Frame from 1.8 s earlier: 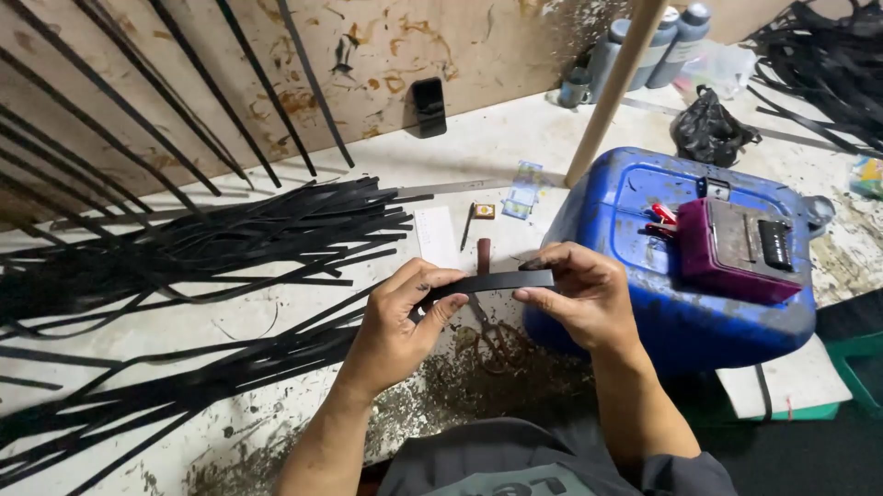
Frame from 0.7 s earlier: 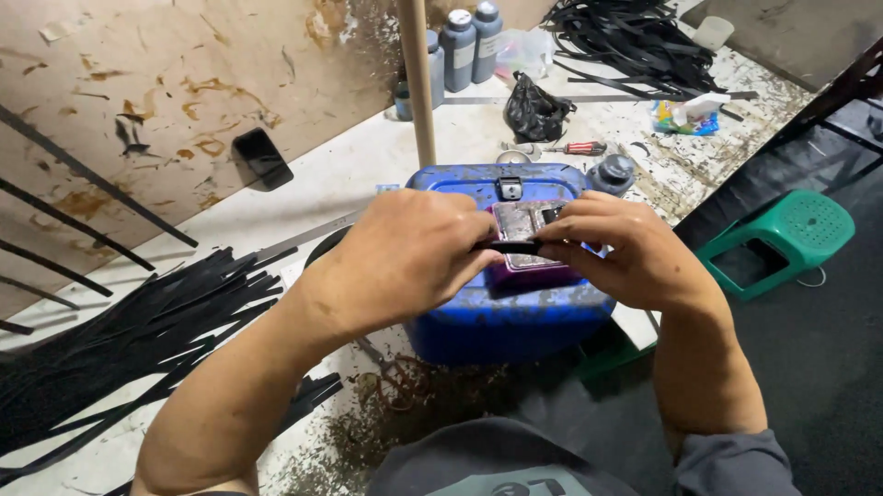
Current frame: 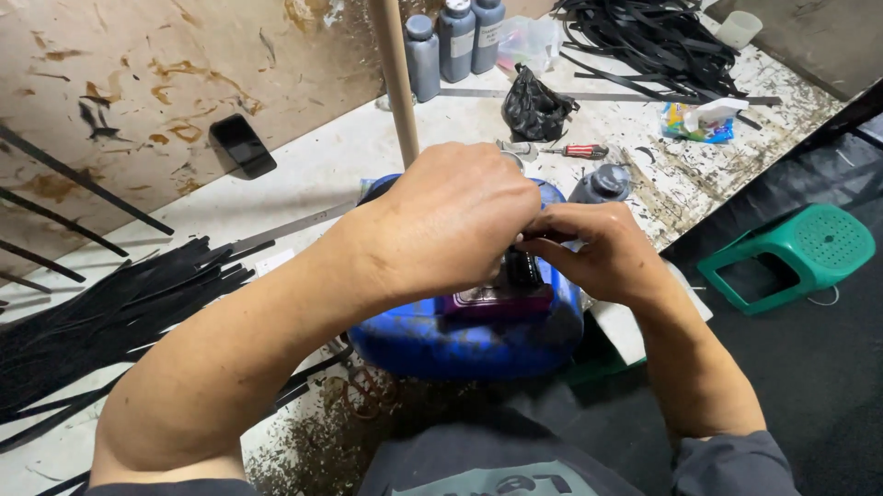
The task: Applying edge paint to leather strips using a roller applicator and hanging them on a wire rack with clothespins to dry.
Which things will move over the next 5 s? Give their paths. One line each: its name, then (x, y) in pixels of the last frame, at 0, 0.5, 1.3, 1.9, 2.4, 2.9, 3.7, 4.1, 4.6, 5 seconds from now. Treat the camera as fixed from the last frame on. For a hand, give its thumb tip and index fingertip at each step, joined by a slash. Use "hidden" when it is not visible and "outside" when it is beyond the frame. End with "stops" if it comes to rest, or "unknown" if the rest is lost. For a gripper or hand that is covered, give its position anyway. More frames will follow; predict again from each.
black leather strip: (531, 234) (539, 234) (535, 233) (535, 235) (484, 244) (483, 249) (369, 242) (369, 255) (512, 249) (519, 252)
left hand: (485, 230)/(493, 233) (486, 226)/(497, 236) (487, 228)/(488, 233) (514, 233)/(491, 229) (459, 249)/(457, 244) (460, 253)/(460, 248) (495, 251)/(498, 248) (495, 259)/(499, 254) (497, 259)/(497, 256) (489, 256)/(494, 255)
right hand: (522, 244)/(519, 238) (521, 245)/(519, 236) (518, 244)/(512, 231) (526, 247)/(524, 238) (519, 240)/(514, 238) (521, 243)/(522, 249) (541, 247)/(543, 247) (541, 246)/(548, 251) (528, 249)/(536, 252) (549, 245)/(555, 250)

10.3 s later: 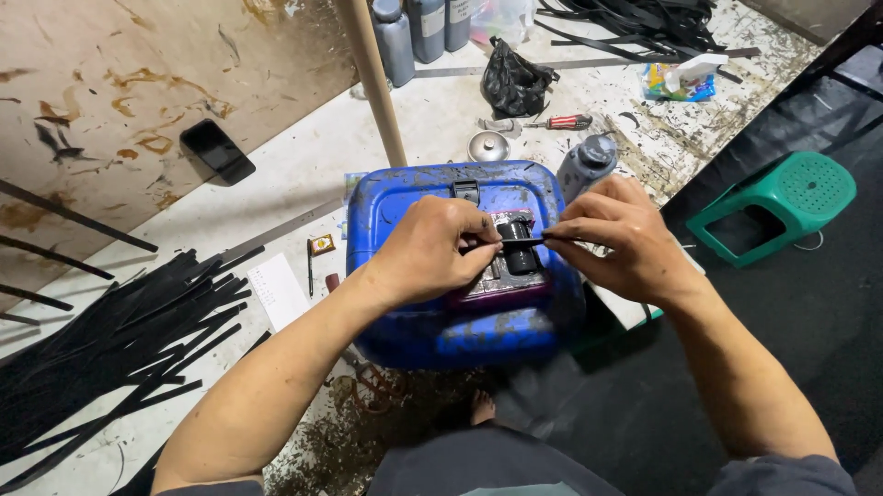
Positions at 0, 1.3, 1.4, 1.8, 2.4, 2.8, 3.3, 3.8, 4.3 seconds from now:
right hand: (545, 237)/(554, 238) (561, 238)/(574, 239) (535, 239)/(543, 241) (558, 238)/(569, 237) (538, 241)/(547, 241) (544, 245)/(553, 241) (535, 245)/(544, 245) (529, 243)/(537, 246) (533, 243)/(544, 244)

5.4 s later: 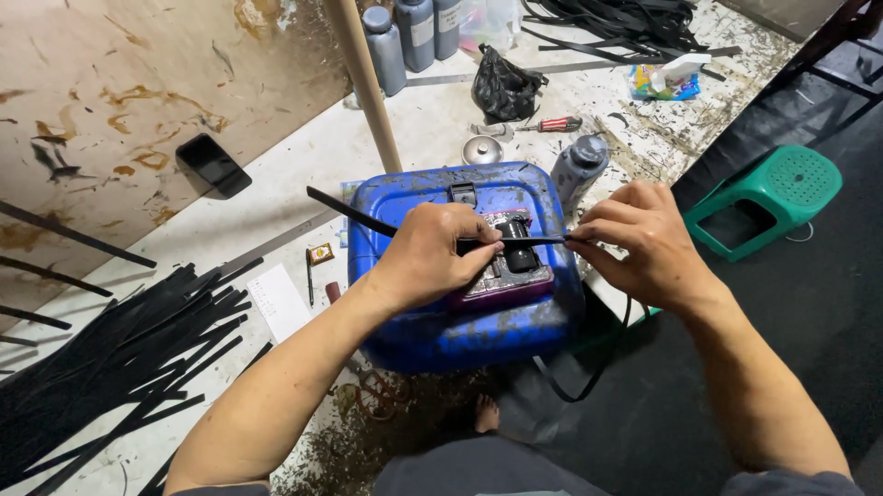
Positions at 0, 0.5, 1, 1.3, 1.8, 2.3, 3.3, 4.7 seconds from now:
black leather strip: (533, 240) (531, 240) (530, 239) (538, 240) (538, 237) (533, 236) (524, 239) (578, 226)
left hand: (494, 246)/(499, 243) (494, 247)/(499, 242) (495, 244)/(499, 239) (494, 244)/(501, 240) (493, 244)/(500, 235) (494, 244)/(500, 236) (493, 245)/(497, 244) (528, 223)/(542, 214)
right hand: (568, 241)/(581, 243) (559, 244)/(570, 244) (549, 243)/(559, 242) (567, 242)/(579, 246) (563, 241)/(572, 240) (550, 240)/(559, 238) (535, 237)/(548, 241) (596, 216)/(617, 226)

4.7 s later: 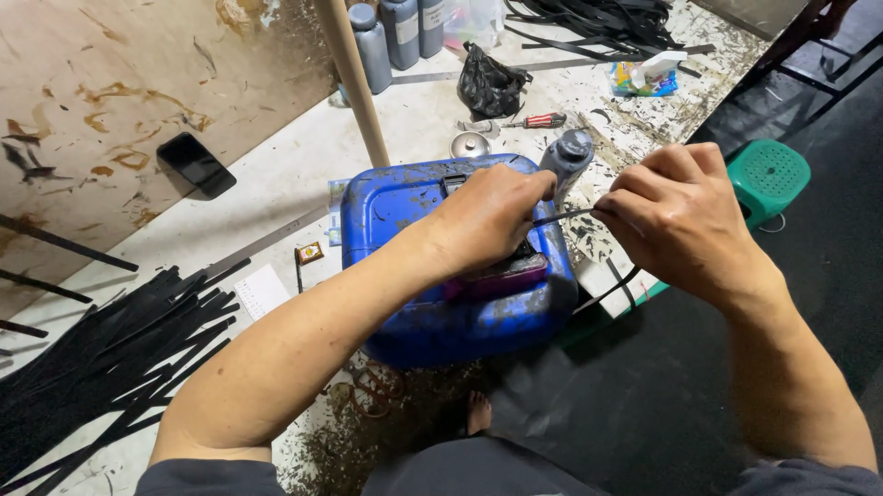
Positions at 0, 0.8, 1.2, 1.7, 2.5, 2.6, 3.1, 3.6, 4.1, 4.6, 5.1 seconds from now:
black leather strip: (568, 215) (569, 211) (569, 214) (607, 243) (584, 338) (578, 359) (498, 470) outside outside outside outside
left hand: (520, 213)/(534, 204) (524, 219)/(534, 195) (525, 219)/(532, 187) (575, 265)/(557, 262) (594, 351)/(593, 375) (588, 374)/(590, 395) outside outside outside outside outside
right hand: (587, 204)/(606, 213) (603, 183)/(623, 221) (592, 192)/(619, 226) (642, 256)/(661, 282) (613, 361)/(632, 359) (605, 389)/(623, 365) (547, 447)/(511, 477) outside outside outside outside

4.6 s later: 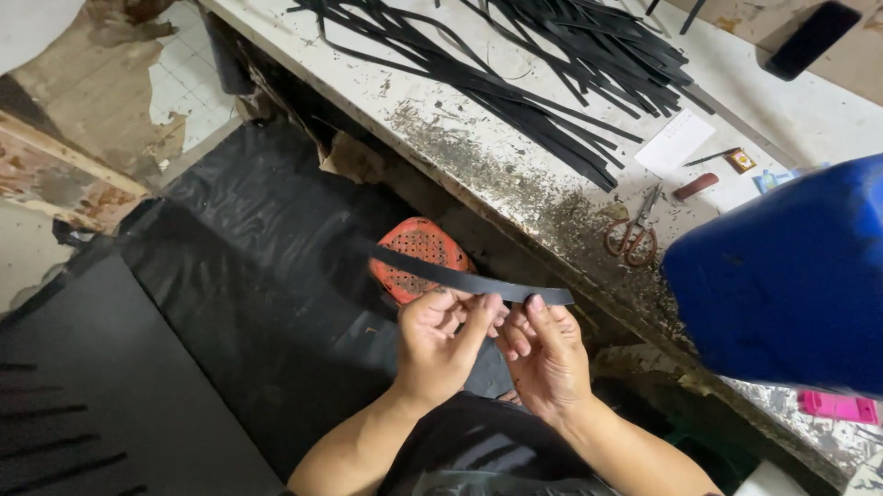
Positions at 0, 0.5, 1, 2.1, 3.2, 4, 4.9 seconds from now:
black leather strip: (469, 282) (424, 307) (393, 319) (383, 326) (367, 341) (422, 336) (702, 414)
left hand: (497, 303)/(505, 316) (425, 322)/(431, 327) (396, 332)/(408, 342) (386, 343)/(396, 357) (362, 354)/(378, 359) (442, 353)/(450, 352) (736, 427)/(719, 421)
right hand: (534, 299)/(540, 338) (478, 312)/(479, 337) (454, 321)/(456, 344) (437, 326)/(442, 338) (443, 320)/(451, 332) (512, 336)/(518, 364) outside

